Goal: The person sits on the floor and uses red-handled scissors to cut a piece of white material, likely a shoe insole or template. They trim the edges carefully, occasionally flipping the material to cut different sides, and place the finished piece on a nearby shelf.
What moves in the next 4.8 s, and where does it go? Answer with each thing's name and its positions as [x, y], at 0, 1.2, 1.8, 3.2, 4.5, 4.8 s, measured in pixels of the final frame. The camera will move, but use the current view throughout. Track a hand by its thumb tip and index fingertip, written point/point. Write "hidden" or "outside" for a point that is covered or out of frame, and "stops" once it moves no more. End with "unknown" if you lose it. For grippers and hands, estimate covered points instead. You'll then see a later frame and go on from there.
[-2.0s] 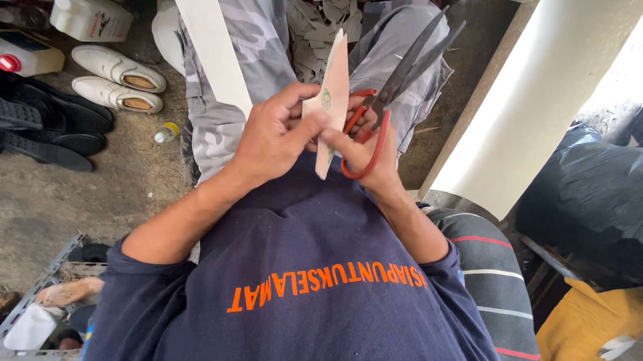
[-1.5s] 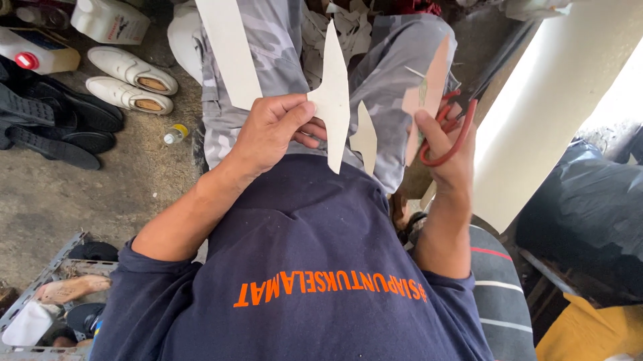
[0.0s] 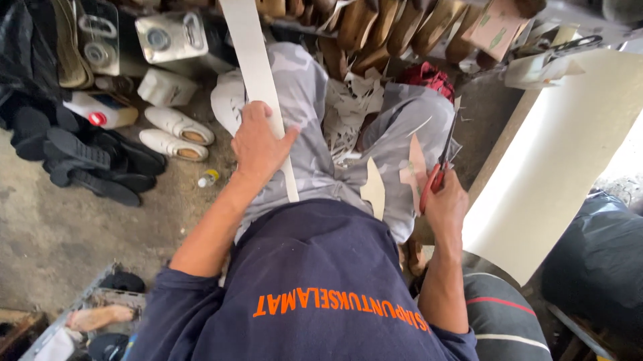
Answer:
red-handled scissors: [441, 165] [364, 162] [366, 170] [334, 122] [333, 127] [329, 130]
pink pattern template: [414, 172] [414, 172] [414, 172] [298, 143] stops
long white material strip: [257, 80] [274, 125] [280, 136] [287, 120] stops
left hand: [296, 132]/[269, 115] [289, 118]/[306, 106] [294, 124]/[309, 122] [312, 170]/[324, 147] [309, 172]/[321, 147] [312, 160]/[319, 150]
right hand: [418, 175]/[432, 184] [325, 183]/[333, 191] [327, 199]/[331, 197] [314, 141]/[323, 138] stops

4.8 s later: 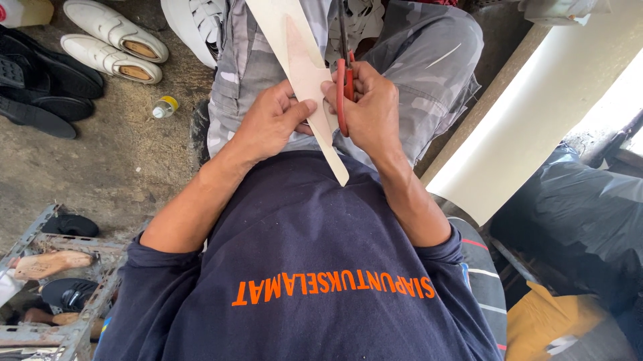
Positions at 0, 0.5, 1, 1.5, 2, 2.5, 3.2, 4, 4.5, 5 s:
red-handled scissors: [344, 65] [393, 75] [396, 69] [403, 71] [398, 118] [408, 121] [410, 112] [407, 110] [444, 80] [419, 106]
pink pattern template: [306, 76] [333, 78] [359, 79] [361, 78] [351, 79] [360, 83] [376, 91] [367, 95] [382, 100] [316, 22]
long white material strip: [289, 50] [311, 48] [335, 43] [338, 47] [331, 47] [337, 47] [353, 15] [333, 5] [356, 12] outside
left hand: [317, 104]/[325, 91] [331, 107]/[341, 92] [300, 8]/[373, 0] [305, 10]/[388, 25] [303, 5]/[363, 4] [328, 17]/[369, 15] [381, 94]/[392, 47] [366, 128]/[369, 115] [371, 126]/[369, 124] [331, 61]/[325, 29]
right hand: [324, 83]/[333, 82] [351, 100]/[359, 86] [354, 92]/[367, 97] [359, 87]/[368, 81] [350, 154]/[365, 142] [376, 145]/[368, 144] [365, 124]/[375, 131] [357, 128]/[371, 121] [397, 103]/[396, 91] [379, 123]/[375, 127]

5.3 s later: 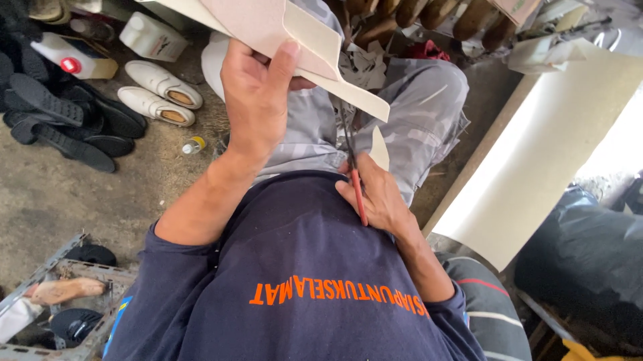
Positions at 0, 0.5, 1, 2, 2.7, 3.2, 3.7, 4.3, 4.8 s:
red-handled scissors: [352, 158] [352, 146] [352, 150] [358, 160] [356, 162] [354, 161] [357, 164] [361, 159] [366, 150]
pink pattern template: [256, 22] [277, 41] [279, 49] [315, 68] [326, 81] [327, 85] [331, 95] [334, 105] [338, 113]
long white material strip: [241, 20] [261, 35] [265, 43] [303, 57] [313, 63] [310, 63] [310, 67] [311, 71] [303, 73]
left hand: [292, 44]/[282, 30] [307, 68]/[295, 55] [308, 71]/[295, 49] [334, 101]/[328, 80] [337, 113]/[331, 79] [333, 110]/[328, 85] [338, 118]/[331, 100] [345, 128]/[340, 111] [350, 132]/[345, 123]
right hand: [341, 182]/[348, 175] [332, 171]/[331, 160] [335, 176]/[352, 186] [343, 186]/[357, 194] [345, 190]/[359, 196] [343, 187]/[350, 191] [343, 187]/[364, 194] [342, 180]/[357, 186] [345, 187]/[345, 176]

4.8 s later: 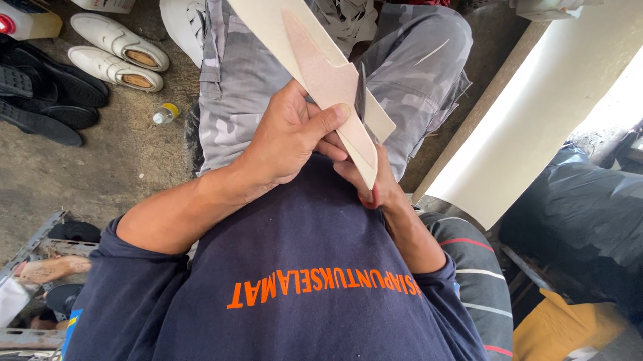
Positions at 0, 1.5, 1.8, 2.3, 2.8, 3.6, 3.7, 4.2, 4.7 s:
red-handled scissors: [363, 122] [381, 136] [350, 137] [328, 143] [335, 147] [343, 150] [345, 152] [346, 154] [351, 148]
pink pattern template: [332, 85] [323, 101] [305, 101] [285, 123] [289, 123] [307, 140] [312, 140] [320, 138] [324, 144]
long white material strip: [286, 35] [275, 50] [279, 46] [301, 54] stops
left hand: [347, 109]/[340, 96] [333, 126]/[323, 116] [302, 101]/[311, 92] [287, 126]/[287, 141] [284, 121]/[288, 136] [305, 130]/[309, 131] [308, 130]/[312, 132] [314, 127]/[318, 132] [319, 135]/[321, 140]
right hand: [341, 164]/[340, 152] [341, 166]/[347, 156] [336, 161]/[322, 164] [323, 181]/[334, 173] [338, 175]/[355, 173] [329, 183]/[340, 186] [329, 179]/[340, 185] [320, 173]/[329, 185] [330, 165]/[334, 171]

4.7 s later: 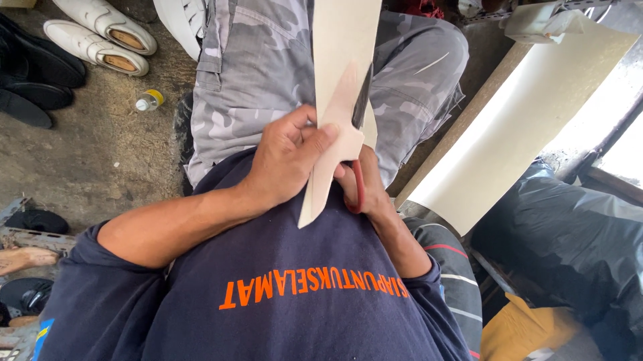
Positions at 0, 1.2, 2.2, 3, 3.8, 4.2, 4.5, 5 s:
red-handled scissors: [356, 145] [357, 143] [355, 134] [316, 127] [396, 113] [385, 128] [376, 130] [382, 136]
pink pattern template: [339, 138] [341, 137] [310, 154] [244, 163] [312, 85] [312, 92] [301, 107] [307, 99]
long white material strip: [345, 45] [344, 45] [366, 53] [264, 42] stops
white cut-out piece: hidden hidden hidden [242, 163] [316, 79] [317, 86] [306, 101] [313, 94]
left hand: [334, 129]/[335, 134] [338, 126]/[339, 129] [313, 147]/[310, 152] [251, 159]/[261, 159] [311, 115]/[309, 69] [329, 116]/[331, 67] [275, 87]/[314, 39] [320, 120]/[319, 101]
right hand: [335, 161]/[336, 168] [334, 158]/[340, 174] [339, 163]/[339, 170] [314, 154]/[298, 159] [352, 114]/[354, 116] [342, 133]/[337, 150] [331, 142]/[329, 164] [337, 142]/[338, 155]

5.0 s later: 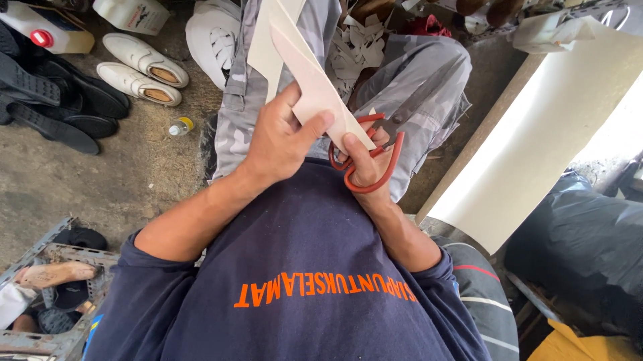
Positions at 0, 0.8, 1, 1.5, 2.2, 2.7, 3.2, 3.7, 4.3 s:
red-handled scissors: [390, 127] [344, 145] [343, 145] [345, 146] [354, 145] [358, 140] [345, 144] [354, 145] [355, 137]
pink pattern template: [316, 95] [295, 57] [297, 57] [305, 72] [315, 88] [321, 115] [325, 121] [334, 137] [333, 149]
white cut-out piece: [321, 90] [306, 55] [308, 55] [313, 70] [321, 86] [325, 111] [331, 115] [338, 133] [337, 146]
left hand: [329, 113]/[327, 96] [313, 60]/[305, 49] [313, 60]/[307, 49] [321, 79]/[316, 61] [332, 101]/[334, 80] [320, 91]/[314, 104] [326, 98]/[315, 111] [335, 112]/[336, 124] [338, 123]/[336, 137]
right hand: [346, 135]/[349, 149] [327, 173]/[325, 162] [328, 174]/[323, 165] [324, 170]/[333, 180] [335, 166]/[363, 176] [331, 162]/[339, 179] [331, 166]/[346, 164] [335, 163]/[352, 174] [339, 158]/[358, 170]

